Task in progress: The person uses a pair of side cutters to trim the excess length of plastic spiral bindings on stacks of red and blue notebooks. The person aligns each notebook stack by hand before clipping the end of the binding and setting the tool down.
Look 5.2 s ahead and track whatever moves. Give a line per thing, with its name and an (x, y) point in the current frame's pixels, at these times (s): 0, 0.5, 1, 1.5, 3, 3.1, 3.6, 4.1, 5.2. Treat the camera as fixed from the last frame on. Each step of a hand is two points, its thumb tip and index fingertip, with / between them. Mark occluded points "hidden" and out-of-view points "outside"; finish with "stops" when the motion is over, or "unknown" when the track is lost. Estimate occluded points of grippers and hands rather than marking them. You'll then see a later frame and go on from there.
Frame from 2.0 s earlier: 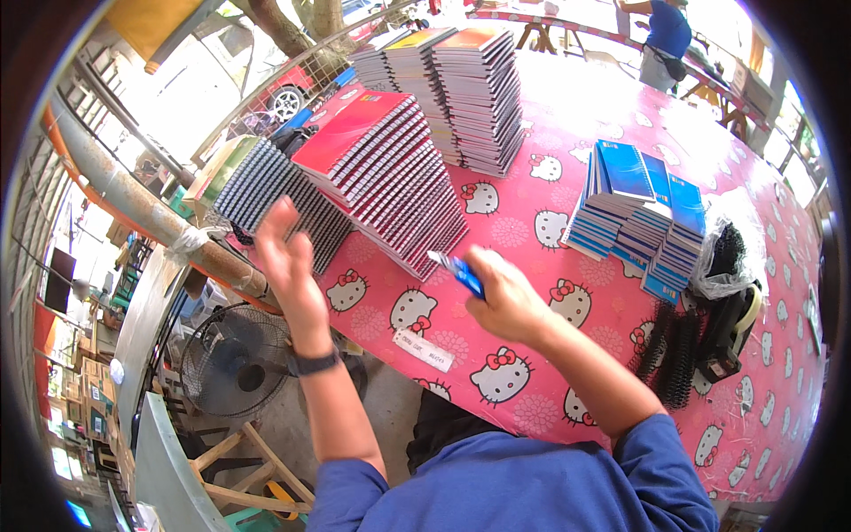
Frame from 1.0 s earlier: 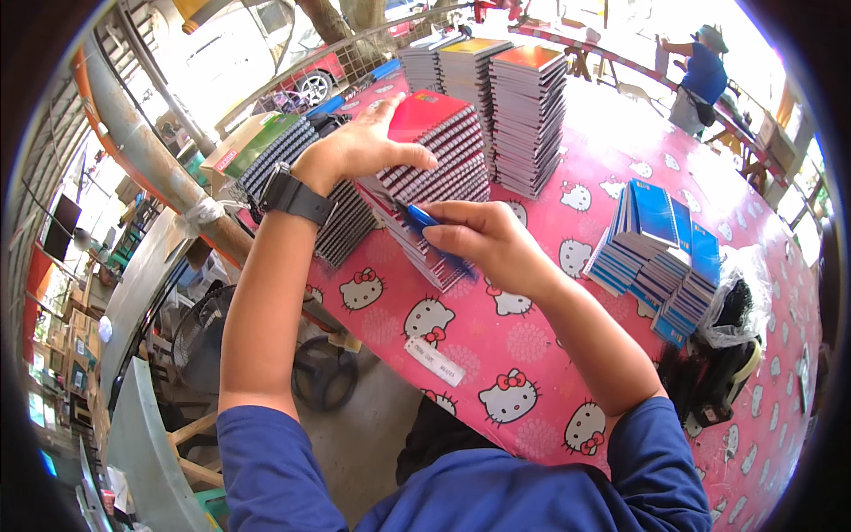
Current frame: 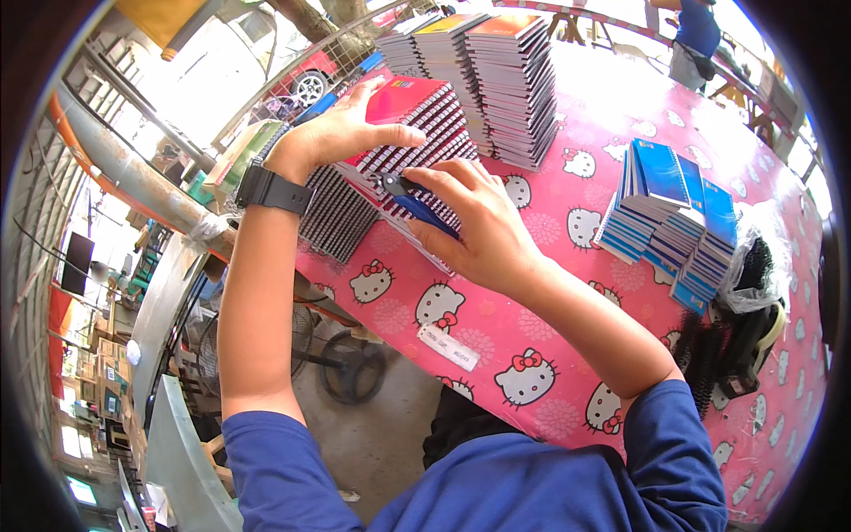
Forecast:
blue-handled side cutters: (414, 201) (415, 214) (416, 220) (415, 220) (418, 233) (423, 236) (431, 242) (429, 246) (442, 246)
left hand: (414, 145)/(375, 83) (412, 152)/(374, 79) (410, 152)/(370, 79) (412, 152)/(370, 77) (407, 162)/(374, 76) unknown
right hand: (416, 227)/(410, 186) (420, 237)/(413, 197) (423, 245)/(415, 206) (423, 237)/(415, 220) (426, 250)/(419, 244) (428, 256)/(423, 224) (435, 265)/(426, 237) (437, 256)/(429, 256) (453, 267)/(441, 228)

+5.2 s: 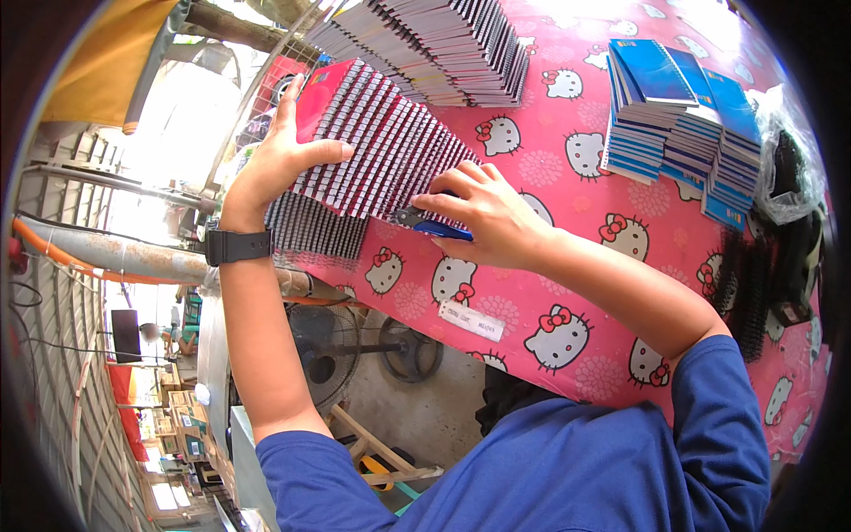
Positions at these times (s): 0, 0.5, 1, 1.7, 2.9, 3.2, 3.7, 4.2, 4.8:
blue-handled side cutters: (427, 223) (434, 232) (438, 230) (445, 232) (454, 235) (461, 239) stops
right hand: (446, 241)/(419, 205) (451, 244)/(427, 212) (453, 246)/(429, 213) (459, 244)/(437, 218) (462, 251)/(452, 229) (464, 243)/(456, 232) (465, 248)/(457, 242) (469, 254)/(461, 247) (482, 254)/(462, 223)

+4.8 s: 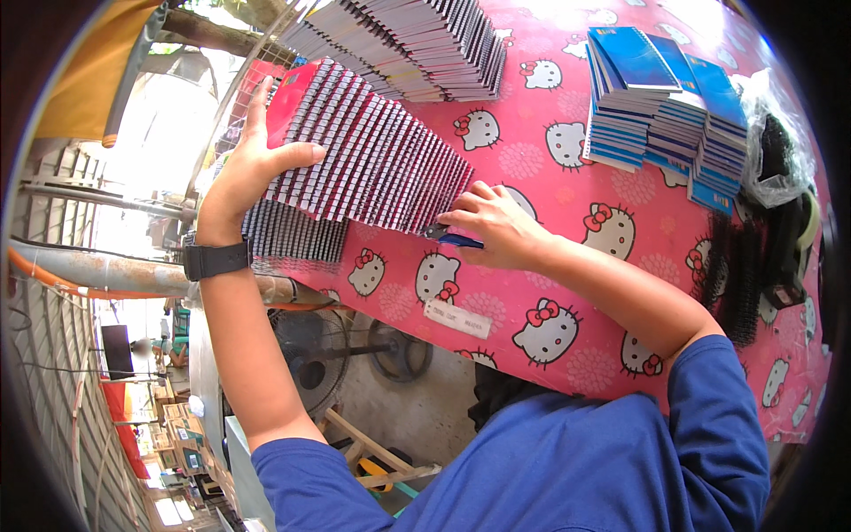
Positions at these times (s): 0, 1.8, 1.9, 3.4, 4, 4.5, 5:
blue-handled side cutters: (448, 235) (452, 238) (453, 238) (461, 238) (470, 237) (459, 238) (457, 240)
right hand: (466, 250)/(443, 220) (468, 254)/(454, 229) (468, 254)/(453, 229) (479, 252)/(458, 226) (464, 231)/(466, 241) (475, 254)/(459, 230) (469, 259)/(462, 233)

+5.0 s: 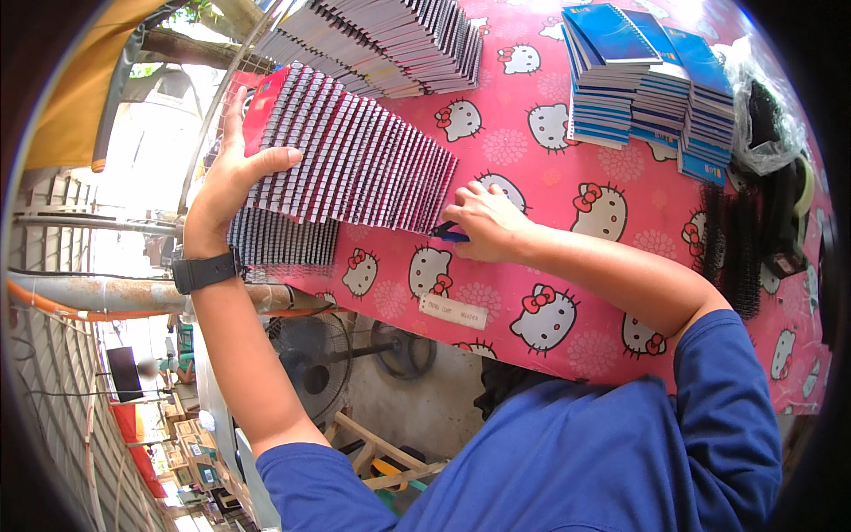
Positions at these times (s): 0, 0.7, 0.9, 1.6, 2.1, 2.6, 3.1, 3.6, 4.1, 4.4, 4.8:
blue-handled side cutters: (447, 233) (446, 229) (454, 234) (485, 210) (625, 207) (604, 203) (508, 159) (497, 129) (550, 136) (538, 144) (439, 141)
stack of red spiral notebooks: (342, 152) (342, 152) (342, 152) (342, 152) (362, 144) (379, 146) (401, 130) (404, 120) (391, 125) (387, 127) (357, 124)
right hand: (460, 251)/(452, 225) (454, 243)/(454, 231) (469, 252)/(455, 226) (488, 223)/(491, 200) (640, 183)/(609, 194) (621, 184)/(595, 191) (496, 140)/(497, 146) (472, 124)/(459, 125) (540, 145)/(532, 136) (522, 171)/(527, 140) (465, 164)/(467, 116)

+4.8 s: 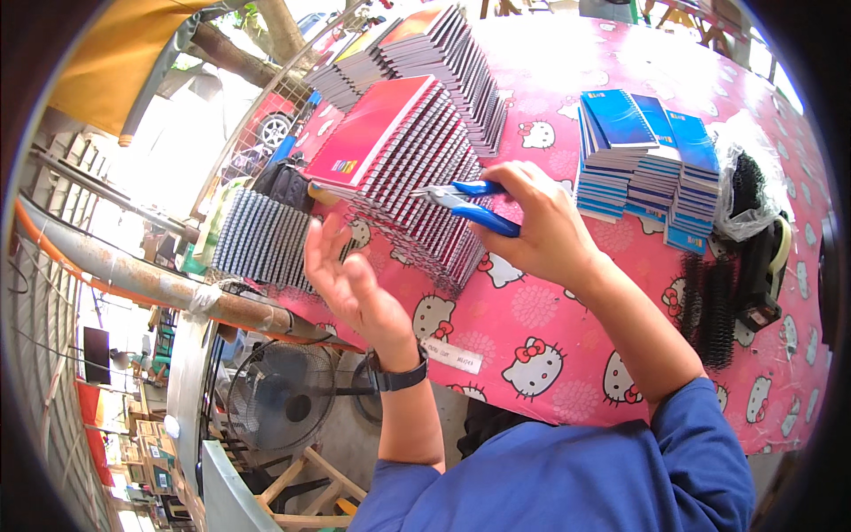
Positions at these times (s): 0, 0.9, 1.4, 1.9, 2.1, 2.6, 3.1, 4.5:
blue-handled side cutters: (465, 202) (428, 211) (434, 217) (463, 214) (465, 215) (464, 220) (437, 219) (459, 232)
bunch of black spiral binding offcuts: hidden hidden hidden (361, 258) (365, 253) (375, 238) (379, 239) (374, 244)
left hand: (346, 253)/(313, 224) (367, 219)/(343, 204) (376, 223)/(346, 210) (333, 241)/(345, 227) (331, 237)/(354, 223) (379, 228)/(379, 221) (385, 226)/(380, 222) (377, 231)/(377, 225)
right hand: (483, 225)/(490, 185) (456, 228)/(464, 193) (461, 239)/(471, 208) (481, 240)/(483, 182) (483, 240)/(491, 202) (480, 240)/(483, 198) (469, 244)/(468, 202) (480, 257)/(489, 224)

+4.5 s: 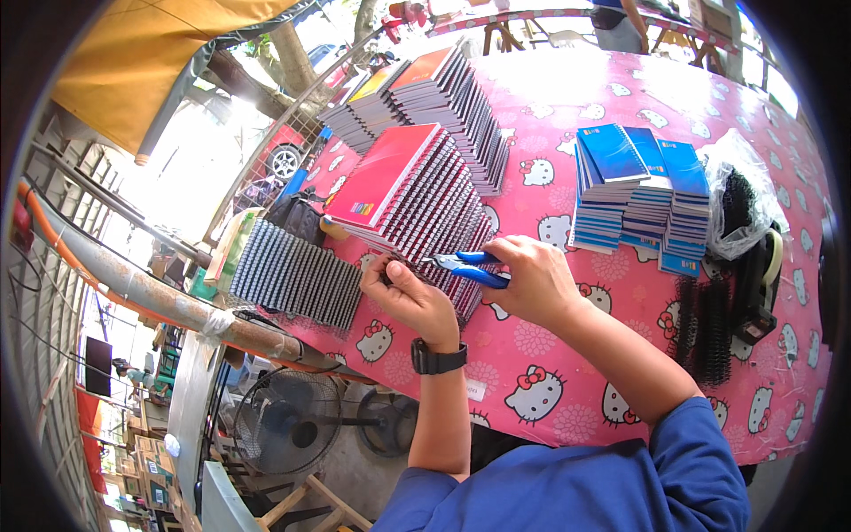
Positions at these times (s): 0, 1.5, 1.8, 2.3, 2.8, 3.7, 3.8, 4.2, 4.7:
blue-handled side cutters: (465, 266) (455, 276) (468, 272) (525, 265) (569, 236) (584, 237) (546, 263) (502, 260) (492, 254)
bunch of black spiral binding offcuts: (387, 277) (385, 279) (391, 283) (400, 289) (408, 295) (565, 372) (553, 379) hidden hidden
left hand: (390, 264)/(390, 260) (385, 264)/(383, 260) (380, 261)/(379, 258) (378, 252)/(388, 251) (376, 281)/(398, 281) (554, 351)/(570, 355) (543, 356)/(560, 356) (702, 135)/(695, 118) (730, 237)/(753, 187)
right hand: (484, 289)/(493, 259) (477, 293)/(479, 253) (489, 289)/(495, 265) (525, 282)/(532, 258) (554, 246)/(557, 237) (569, 242)/(568, 237) (541, 276)/(545, 265) (507, 277)/(509, 267) (507, 276)/(505, 264)

